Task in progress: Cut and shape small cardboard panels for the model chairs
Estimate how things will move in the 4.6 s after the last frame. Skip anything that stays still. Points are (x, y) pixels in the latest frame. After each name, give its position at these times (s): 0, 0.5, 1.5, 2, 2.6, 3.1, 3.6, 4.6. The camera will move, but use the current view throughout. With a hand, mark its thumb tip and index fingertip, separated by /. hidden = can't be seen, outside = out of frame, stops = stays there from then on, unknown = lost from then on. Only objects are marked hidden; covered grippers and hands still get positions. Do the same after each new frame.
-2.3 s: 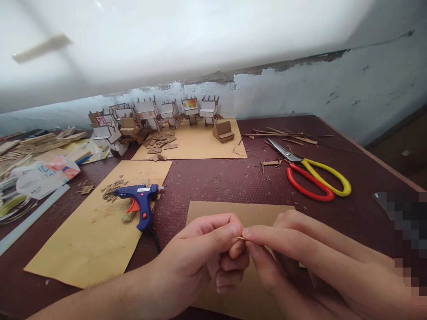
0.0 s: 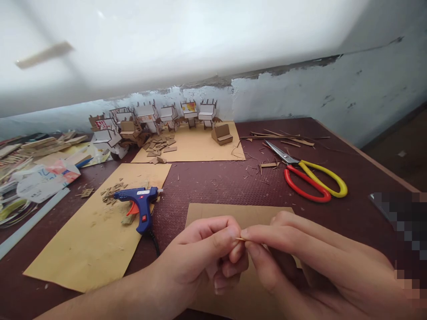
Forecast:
thin wooden toothpick: (240, 239) (259, 209) hidden hidden (264, 190) hidden hidden (261, 182)
notched brown cardboard sheet: (244, 264) (244, 264) (244, 264) (244, 264) (256, 265) (265, 260) (256, 257) (289, 296)
left hand: (244, 227)/(234, 261) (199, 212)/(198, 222) (200, 190)/(197, 200) (192, 231)/(193, 240) (231, 274)/(224, 281) (240, 288)/(240, 248) (200, 319)/(245, 257) (230, 239)/(233, 229)
right hand: (257, 236)/(247, 242) (260, 205)/(262, 219) (250, 199)/(248, 206) (261, 187)/(261, 193) (269, 186)/(268, 193) (293, 184)/(292, 191) (295, 186)/(296, 195) (265, 179)/(263, 188)

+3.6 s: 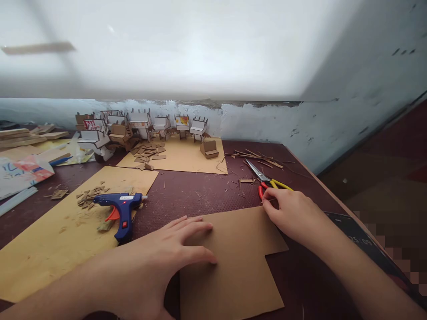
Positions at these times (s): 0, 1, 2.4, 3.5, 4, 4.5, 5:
thin wooden toothpick: hidden (237, 194) (228, 206) (210, 204) (211, 221) (208, 223) (207, 224)
notched brown cardboard sheet: (228, 260) (251, 290) (251, 281) (232, 280) (225, 272) (230, 281) (230, 282)
left hand: outside/(219, 261) (207, 243)/(211, 234) (205, 254)/(202, 264) (203, 248)/(186, 261) (201, 261)/(183, 271) (204, 287)/(190, 289) (204, 289)/(190, 290)
right hand: (265, 200)/(266, 207) (241, 192)/(239, 199) (231, 205)/(229, 213) (215, 204)/(213, 211) (219, 222)/(211, 228) (217, 223)/(208, 229) (216, 225)/(209, 232)

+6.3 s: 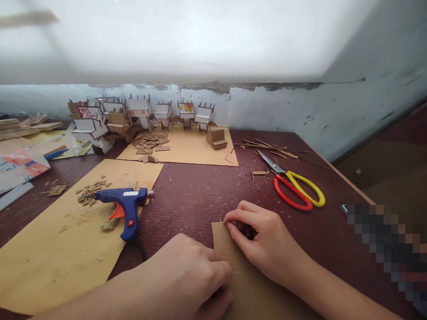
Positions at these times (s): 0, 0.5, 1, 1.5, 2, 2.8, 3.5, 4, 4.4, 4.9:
thin wooden toothpick: (222, 221) (226, 229) (226, 229) (227, 234) (229, 236) (223, 223) (229, 237) (232, 243) (229, 239) (235, 243)
notched brown cardboard sheet: (255, 287) (255, 288) (255, 288) (255, 289) (255, 290) (256, 290) (252, 287) (247, 291) (246, 300) (248, 302)
left hand: (222, 292)/(209, 292) (221, 292)/(210, 292) (221, 294)/(208, 295) (221, 293)/(209, 295) (221, 293)/(208, 296) (221, 295)/(209, 295) (221, 293)/(209, 291) (217, 279)/(212, 277) (217, 281)/(216, 277) (217, 278)/(219, 275)
right hand: (232, 222)/(224, 230) (233, 225)/(226, 235) (232, 226)/(227, 236) (235, 231)/(230, 242) (238, 237)/(240, 248) (233, 225)/(227, 236) (239, 236)/(238, 253) (244, 244)/(235, 257) (240, 243)/(239, 261) (244, 248)/(240, 263)

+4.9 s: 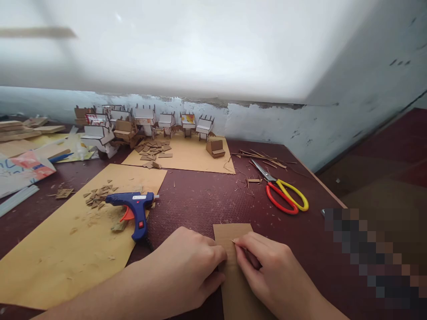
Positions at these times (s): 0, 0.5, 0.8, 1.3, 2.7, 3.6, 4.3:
thin wooden toothpick: (234, 242) (236, 243) (242, 243) (235, 243) (235, 243) (240, 244) (245, 242)
right hand: (242, 245)/(239, 259) (244, 245)/(244, 263) (250, 244)/(246, 257) (245, 245)/(238, 256) (243, 246)/(241, 260) (248, 247)/(244, 260) (253, 244)/(249, 257)

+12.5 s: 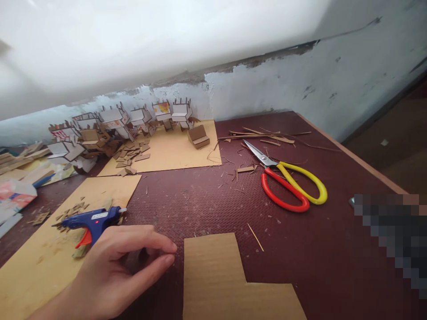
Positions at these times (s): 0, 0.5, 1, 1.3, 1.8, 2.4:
thin wooden toothpick: (256, 237) (256, 237) (256, 237) (256, 237) (256, 233) (210, 238)
notched brown cardboard sheet: (227, 292) (227, 292) (227, 292) (227, 292) (227, 292) outside
left hand: (169, 251)/(174, 252) (158, 293)/(166, 303) (176, 279)/(178, 285) outside outside (175, 290)/(176, 300)

